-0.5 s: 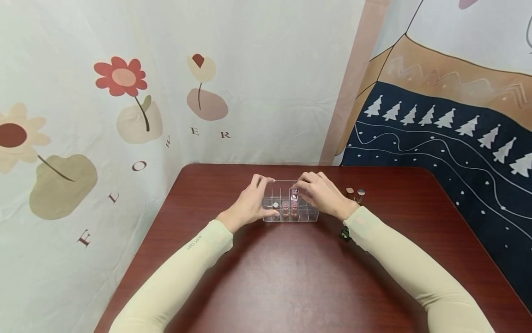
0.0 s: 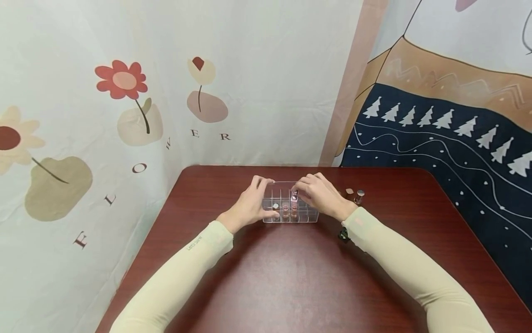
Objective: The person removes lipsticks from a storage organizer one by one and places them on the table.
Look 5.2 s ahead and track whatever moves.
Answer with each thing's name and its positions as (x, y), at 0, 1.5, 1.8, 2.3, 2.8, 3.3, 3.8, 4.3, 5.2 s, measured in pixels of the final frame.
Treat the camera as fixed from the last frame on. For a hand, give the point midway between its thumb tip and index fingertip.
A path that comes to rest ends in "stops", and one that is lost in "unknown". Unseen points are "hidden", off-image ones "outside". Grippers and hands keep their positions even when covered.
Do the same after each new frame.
pink and blue gradient lipstick: (294, 194) (296, 192) (296, 192) (296, 191) (298, 191) (301, 189) (312, 189) (329, 186) (364, 177)
right hand: (289, 195) (289, 189) (290, 188) (291, 186) (294, 186) (296, 184) (307, 185) (325, 182) (363, 171)

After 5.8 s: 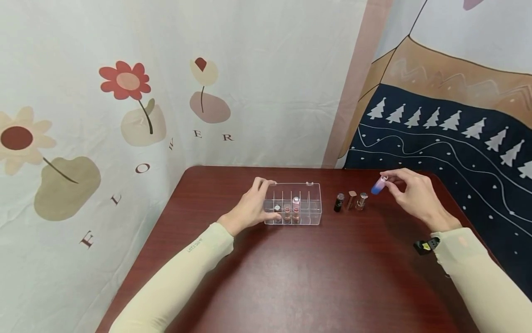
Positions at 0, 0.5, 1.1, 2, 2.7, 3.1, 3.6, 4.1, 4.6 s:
pink and blue gradient lipstick: (379, 186) (376, 195) (374, 201) stops
right hand: (377, 180) (373, 189) (370, 196) (359, 188) (322, 196) (307, 198) (296, 197) (291, 199) (288, 202)

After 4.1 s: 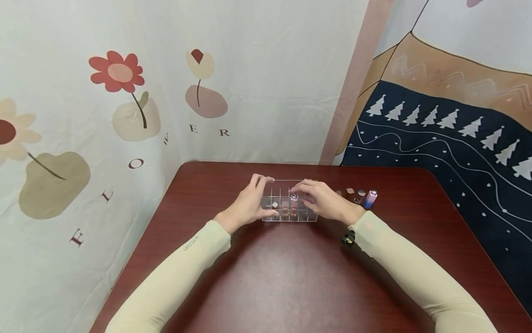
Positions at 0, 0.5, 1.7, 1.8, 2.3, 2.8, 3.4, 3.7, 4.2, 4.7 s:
pink and blue gradient lipstick: (293, 201) (294, 201) (294, 199) (294, 199) (298, 195) (306, 193) (320, 191) (328, 191) (336, 196) (338, 203)
right hand: (289, 197) (286, 199) (287, 197) (287, 196) (289, 193) (299, 189) (312, 187) (321, 188) (329, 193) (331, 200)

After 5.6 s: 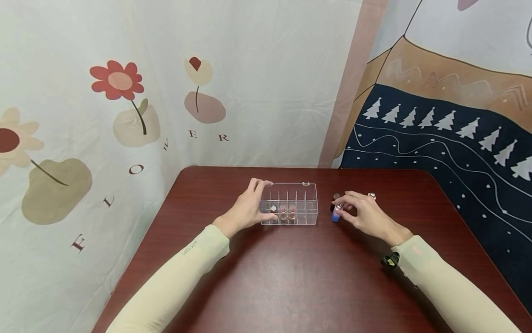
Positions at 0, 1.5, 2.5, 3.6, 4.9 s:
right hand: (329, 210) (331, 207) (306, 204) (287, 206) (285, 206)

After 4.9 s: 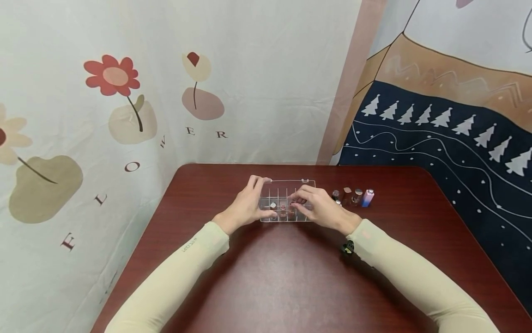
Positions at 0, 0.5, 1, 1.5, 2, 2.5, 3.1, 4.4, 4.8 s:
rose-gold lipstick with clear cap: (292, 210) (292, 209) (297, 206) (316, 203) (338, 207) (348, 211) stops
rose-gold lipstick with clear cap: (283, 212) (283, 212) (283, 212) (283, 212) (283, 212) (283, 212) (283, 212) (287, 204) (305, 201)
right hand: (284, 203) (286, 202) (292, 199) (312, 196) (335, 201) (344, 204) (339, 199) (283, 200) (300, 193)

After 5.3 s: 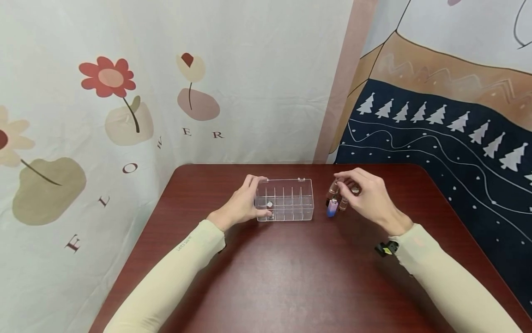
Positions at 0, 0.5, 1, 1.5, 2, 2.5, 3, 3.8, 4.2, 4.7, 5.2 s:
rose-gold lipstick with clear cap: (334, 188) (356, 189) (357, 199) (355, 205) (355, 204) hidden hidden (355, 204) stops
right hand: (332, 181) (355, 179) (354, 192) (351, 199) (352, 198) (339, 192) (306, 197) (269, 202) (261, 205) (260, 206) (263, 201)

